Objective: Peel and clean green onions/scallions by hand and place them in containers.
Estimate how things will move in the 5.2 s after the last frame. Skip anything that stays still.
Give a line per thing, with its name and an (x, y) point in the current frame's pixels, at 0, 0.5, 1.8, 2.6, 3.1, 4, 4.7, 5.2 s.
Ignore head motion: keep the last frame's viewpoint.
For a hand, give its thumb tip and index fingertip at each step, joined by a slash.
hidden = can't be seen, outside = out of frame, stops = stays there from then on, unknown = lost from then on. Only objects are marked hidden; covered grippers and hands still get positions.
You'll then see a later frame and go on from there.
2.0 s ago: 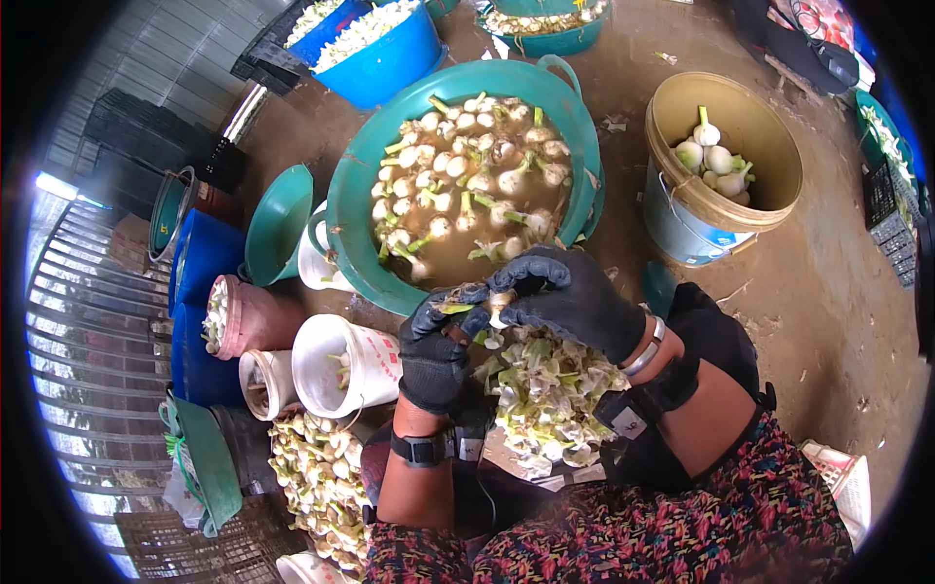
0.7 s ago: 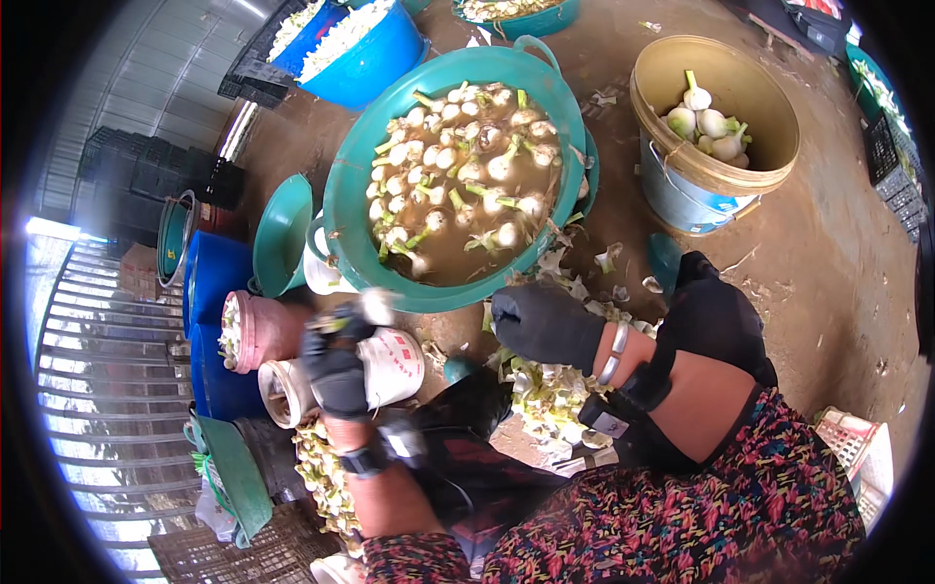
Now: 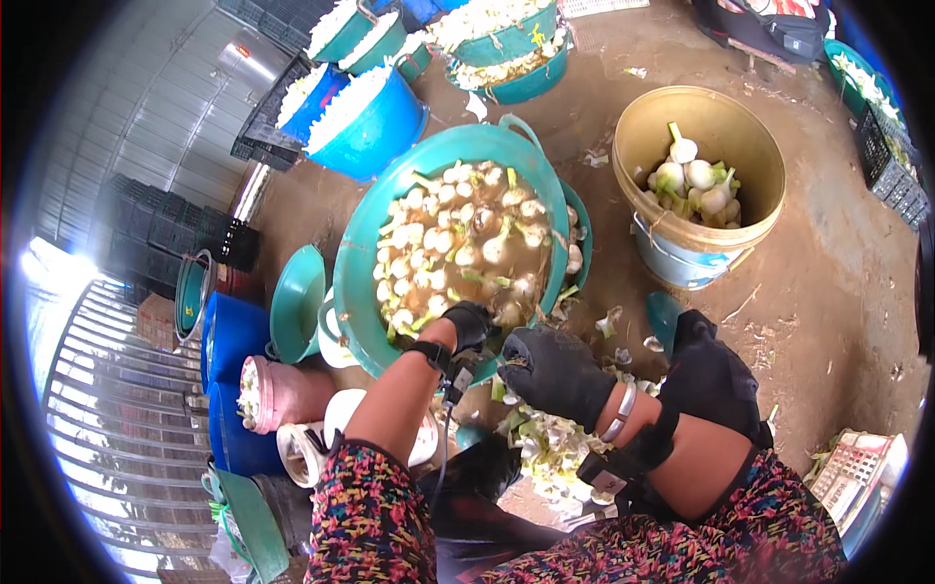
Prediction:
white bulb with long green stem: (508, 314) (519, 322) (499, 358) (509, 383) (465, 369) hidden hidden hidden
white bulb with long green stem: (422, 347) (422, 347) (422, 347) (422, 347) (422, 347) (417, 344) (474, 363) (482, 379)
left hand: (479, 334)/(486, 324) (412, 355)/(424, 352) (473, 374)/(473, 365) (482, 394)/(480, 375) (435, 380)/(443, 361) (409, 350)/(410, 346) (448, 385)/(450, 364) (457, 376)/(459, 361)
right hand: (505, 369)/(515, 356) (514, 341)/(507, 314) (492, 376)/(483, 349) (499, 357)/(478, 371) (523, 428)/(524, 403) (491, 404)/(499, 385) (481, 390)/(472, 332) (482, 400)/(475, 359)

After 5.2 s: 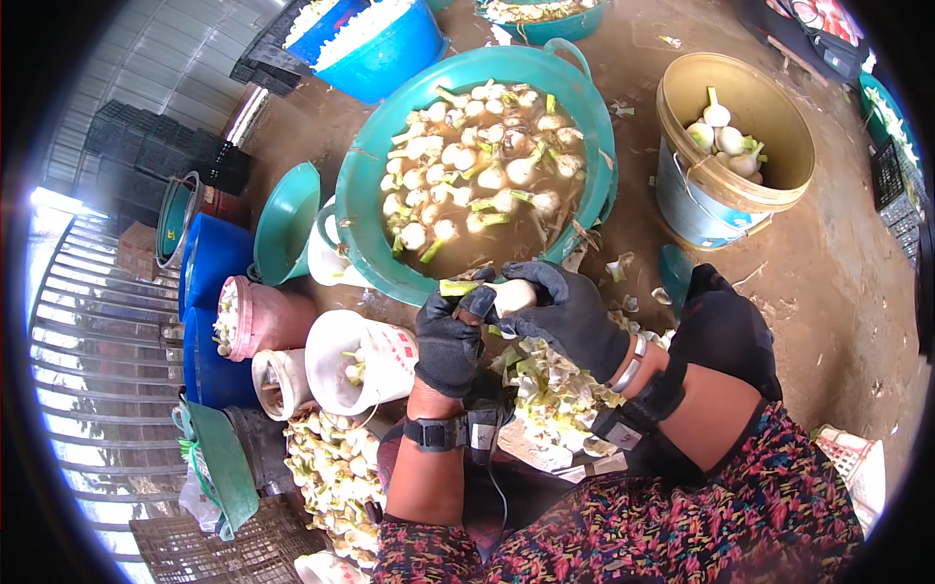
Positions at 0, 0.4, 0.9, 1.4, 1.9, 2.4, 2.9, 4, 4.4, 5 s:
white bulb with long green stem: (510, 296) (516, 288) (530, 305) (485, 302) (476, 293) (743, 123) (743, 123) hidden hidden hidden
large white bulb with green stem: (476, 222) (476, 222) (476, 222) (476, 222) (476, 222) (476, 222) (487, 224) (529, 279) (535, 273) (532, 313)
left hand: (485, 288)/(484, 274) (495, 299)/(494, 281) (493, 323)/(493, 301) (470, 299)/(465, 280) (466, 303)/(460, 281) (471, 244)/(463, 239) (477, 218)/(485, 203) (501, 272)/(502, 253) (500, 284)/(499, 264) (494, 298)/(498, 273)
right hand: (512, 317)/(505, 272) (519, 301)/(508, 269) (530, 279)/(508, 295) (533, 383)/(534, 367) (557, 363)/(554, 354) (522, 358)/(542, 353) (545, 328)/(535, 299) (523, 306)/(527, 250) (529, 298)/(524, 255) (535, 291)/(513, 305)

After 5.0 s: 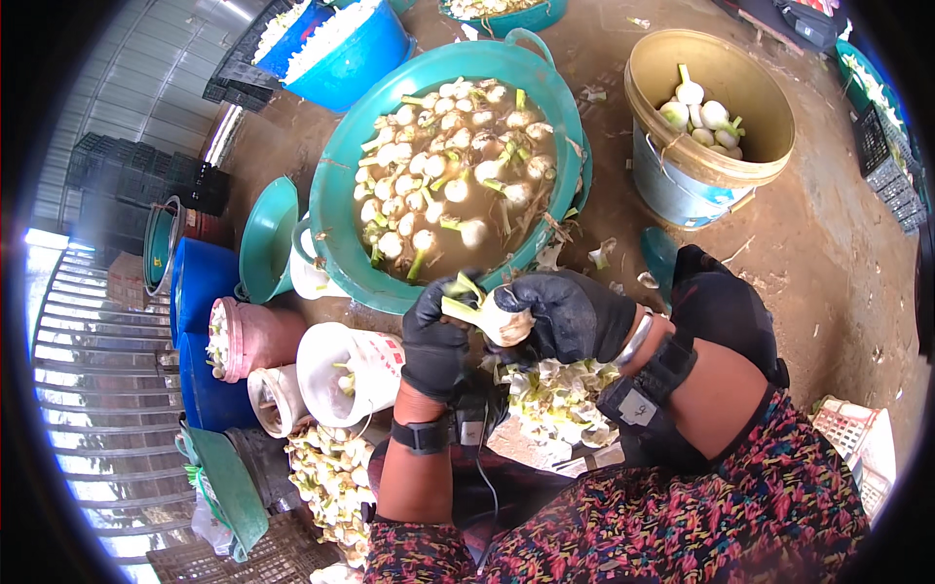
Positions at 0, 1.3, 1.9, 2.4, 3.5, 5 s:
large white bulb with green stem: (503, 317) (485, 303) (445, 277) (675, 50) hidden hidden
large white bulb with green stem: (472, 232) (472, 232) (472, 232) (472, 232) (484, 289) (498, 317)
left hand: (469, 302)/(470, 277) (460, 290)/(461, 282) (395, 272)/(429, 268) (456, 214)/(457, 182) (463, 284)/(465, 275) (464, 296)/(465, 284)
right hand: (506, 293)/(486, 308) (504, 311)/(499, 274) (547, 364)/(532, 352) (524, 364)/(523, 347) (486, 316)/(486, 254) (508, 287)/(494, 268)

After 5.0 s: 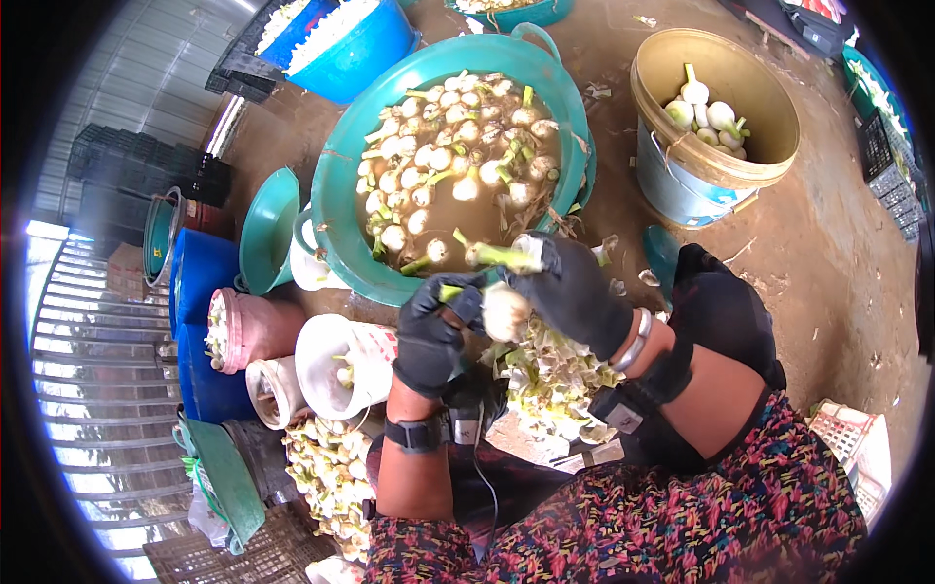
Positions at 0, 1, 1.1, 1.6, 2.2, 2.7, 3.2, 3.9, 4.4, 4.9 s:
large white bulb with green stem: (504, 311) (733, 98) (726, 93) (726, 93) (726, 93) (726, 93) hidden hidden hidden hidden
white bulb with green stem: (435, 251) (435, 251) (435, 251) (519, 249) (496, 281) (502, 278) (501, 349) (483, 293) (509, 310) (329, 305)
left hand: (468, 289)/(470, 277) (456, 247)/(473, 215) (460, 248)/(482, 221) (477, 272)/(480, 252) (465, 279)/(473, 277) (477, 287)/(478, 270) (483, 310)/(489, 284) (459, 295)/(460, 279) (495, 309)/(490, 290) (314, 316)/(308, 306)
right hand: (514, 281)/(500, 261) (607, 176)/(589, 174) (596, 181)/(583, 176) (511, 282)/(503, 224) (512, 303)/(496, 253) (514, 295)/(497, 256) (503, 297)/(482, 319) (541, 356)/(521, 331) (529, 308)/(521, 291) (568, 246)/(568, 239)

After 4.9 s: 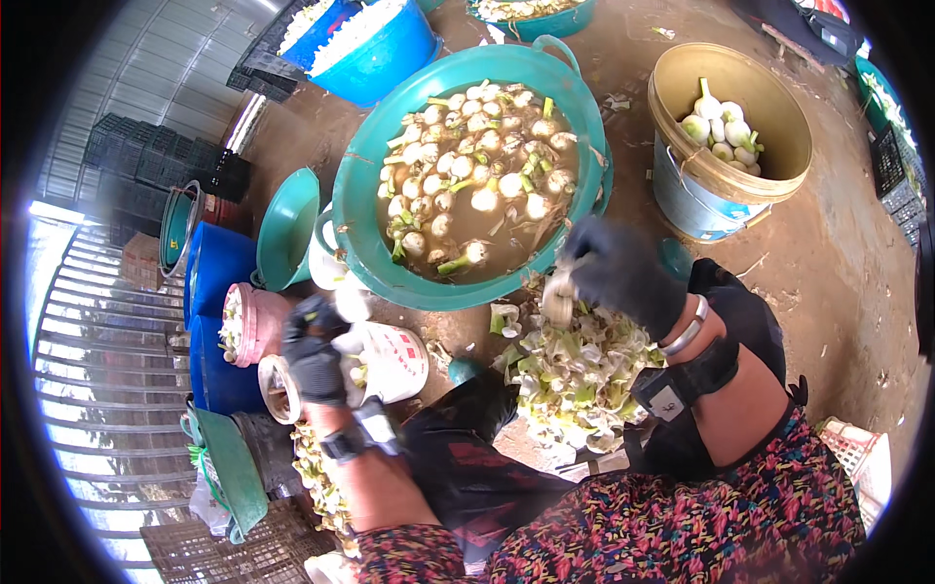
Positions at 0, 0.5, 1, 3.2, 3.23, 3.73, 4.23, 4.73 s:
white bulb with green stem: (475, 253) (479, 245) (523, 254) (461, 292) (464, 291) (537, 297) (752, 117) (752, 117)
left hand: (336, 313)/(329, 302) (467, 271)/(469, 241) (467, 269)/(475, 261) (422, 283)/(440, 275) (421, 282)/(441, 274) (456, 297)/(468, 288) (437, 248)/(433, 235) (449, 241)/(456, 231)
right hand: (581, 255)/(581, 248) (550, 299)/(548, 284) (533, 295)/(521, 234) (555, 359)/(554, 349) (560, 353)/(560, 344) (542, 261)/(521, 266) (620, 194)/(600, 192) (558, 249)/(555, 230)

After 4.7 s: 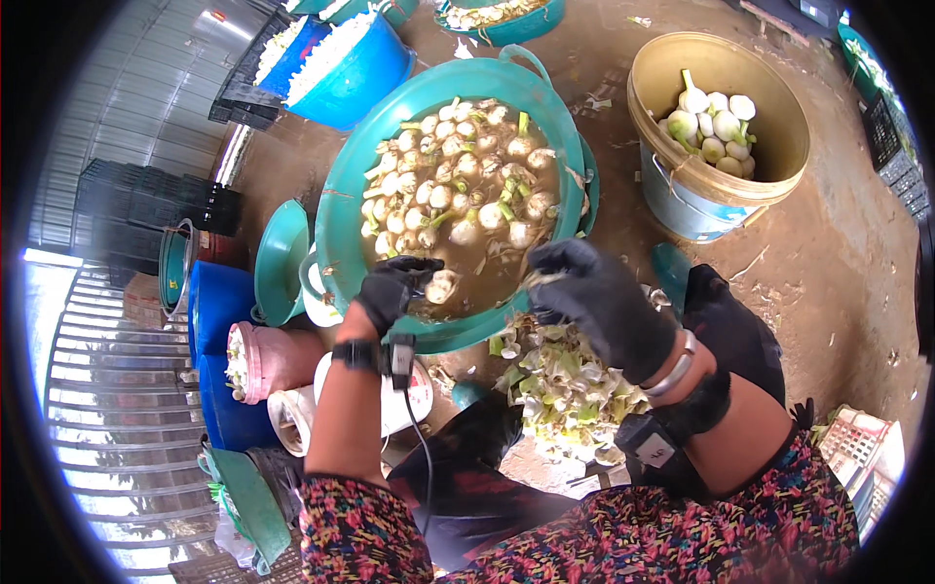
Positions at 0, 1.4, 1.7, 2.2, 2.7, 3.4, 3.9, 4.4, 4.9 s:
white bulb with pale green stem: (441, 286) (495, 327) (506, 340) (512, 344) (459, 323) (476, 344) (480, 337) (461, 323) (488, 306)
left hand: (432, 278)/(439, 266) (482, 345)/(479, 323) (478, 341)/(477, 326) (461, 352)/(465, 328) (444, 334)/(437, 315) (460, 337)/(455, 320) (458, 341)/(456, 321) (426, 333)/(439, 319) (486, 347)/(479, 329)
right hand: (537, 291)/(534, 267) (501, 346)/(487, 311) (516, 305)/(492, 323) (516, 315)/(500, 327) (518, 371)/(512, 356) (510, 363)/(483, 346) (509, 349)/(493, 318) (523, 387)/(516, 373) (517, 320)/(524, 310)

